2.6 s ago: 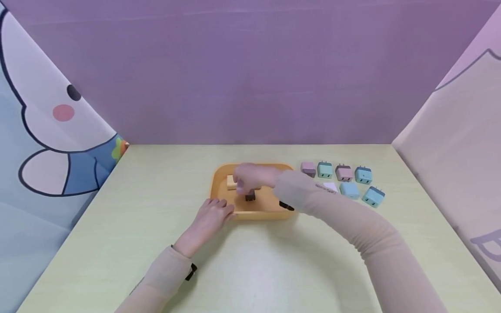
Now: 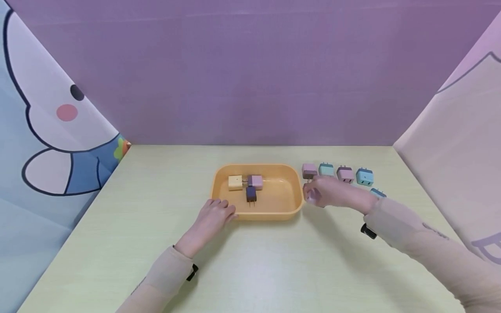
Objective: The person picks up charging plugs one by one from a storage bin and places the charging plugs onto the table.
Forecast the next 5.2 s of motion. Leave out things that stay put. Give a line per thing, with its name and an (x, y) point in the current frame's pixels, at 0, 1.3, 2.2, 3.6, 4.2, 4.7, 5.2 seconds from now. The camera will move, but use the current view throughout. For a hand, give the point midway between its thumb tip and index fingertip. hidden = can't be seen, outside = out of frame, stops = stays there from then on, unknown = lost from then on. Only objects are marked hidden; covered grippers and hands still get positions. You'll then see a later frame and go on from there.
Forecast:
pink and purple charging plug: (312, 197) (313, 213) stops
right hand: (309, 199) (306, 213) (306, 218) (308, 214) (303, 199) (282, 190) (261, 185)

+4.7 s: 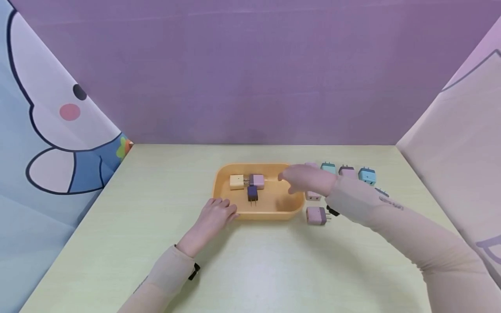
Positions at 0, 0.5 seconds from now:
right hand: (284, 189) (263, 184)

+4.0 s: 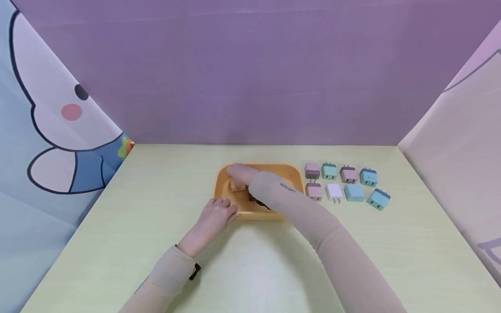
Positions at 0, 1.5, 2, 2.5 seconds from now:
yellow charging plug: (236, 184) (241, 182) (251, 178) (272, 176)
right hand: (234, 183) (238, 182) (250, 179) (269, 177)

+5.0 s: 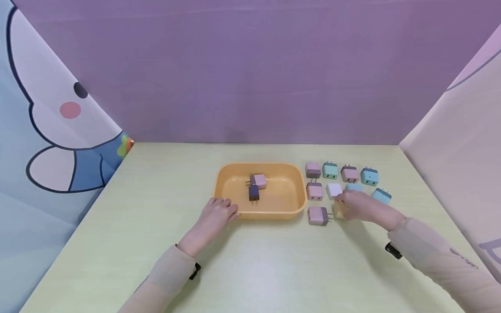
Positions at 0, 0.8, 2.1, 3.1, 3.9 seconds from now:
right hand: (339, 208) (338, 213) (334, 200) (303, 180) (276, 175)

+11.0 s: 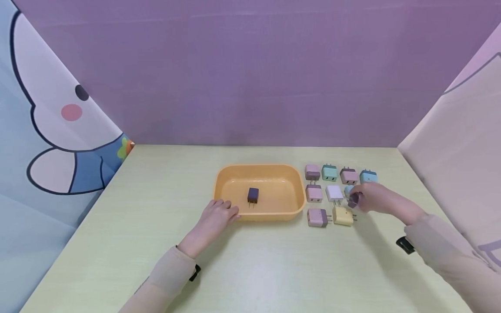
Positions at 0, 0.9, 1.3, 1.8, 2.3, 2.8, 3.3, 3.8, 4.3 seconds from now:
pink and purple charging plug: (355, 200) (365, 209) (365, 214) (366, 215) (368, 216) (368, 216) (368, 216) hidden hidden
right hand: (353, 200) (364, 212) (365, 216) (364, 215) (362, 210) (347, 200) (331, 190) (311, 184) (286, 180)

